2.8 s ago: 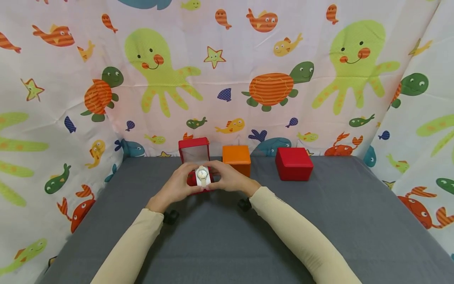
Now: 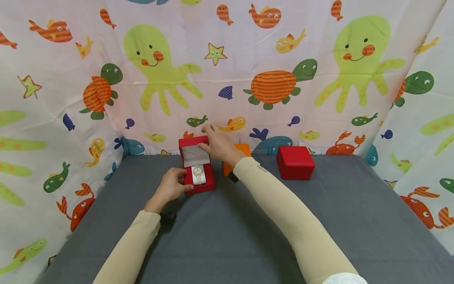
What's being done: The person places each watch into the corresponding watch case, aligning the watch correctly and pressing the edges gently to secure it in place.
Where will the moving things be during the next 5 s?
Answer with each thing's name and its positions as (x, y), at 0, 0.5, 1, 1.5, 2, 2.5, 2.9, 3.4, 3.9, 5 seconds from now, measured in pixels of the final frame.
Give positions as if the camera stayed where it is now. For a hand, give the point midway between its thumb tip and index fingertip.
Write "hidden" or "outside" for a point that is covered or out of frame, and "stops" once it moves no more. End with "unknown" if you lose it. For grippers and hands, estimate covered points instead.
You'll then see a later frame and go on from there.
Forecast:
red watch case: (198, 174) (198, 173) (198, 174) (198, 176) (198, 176) (197, 176) (198, 176) (199, 176) (199, 176) (192, 166)
left hand: (192, 178) (191, 179) (191, 180) (191, 180) (191, 180) (191, 181) (191, 181) (190, 180) (189, 178) (180, 166)
right hand: (202, 139) (201, 143) (202, 152) (203, 162) (206, 177) (206, 180) (207, 180) (209, 177) (214, 174) (204, 166)

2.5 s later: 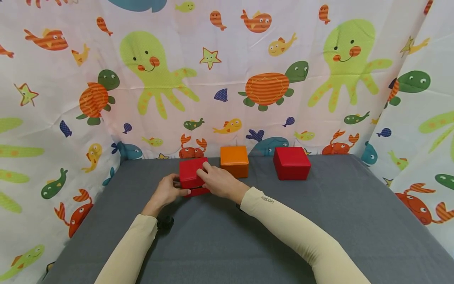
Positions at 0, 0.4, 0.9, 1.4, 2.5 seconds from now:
red watch case: (194, 177) (195, 177) (195, 177) (196, 177) (188, 168)
left hand: (189, 183) (189, 183) (188, 182) (186, 180) (178, 169)
right hand: (204, 181) (204, 181) (206, 178) (211, 175) (201, 168)

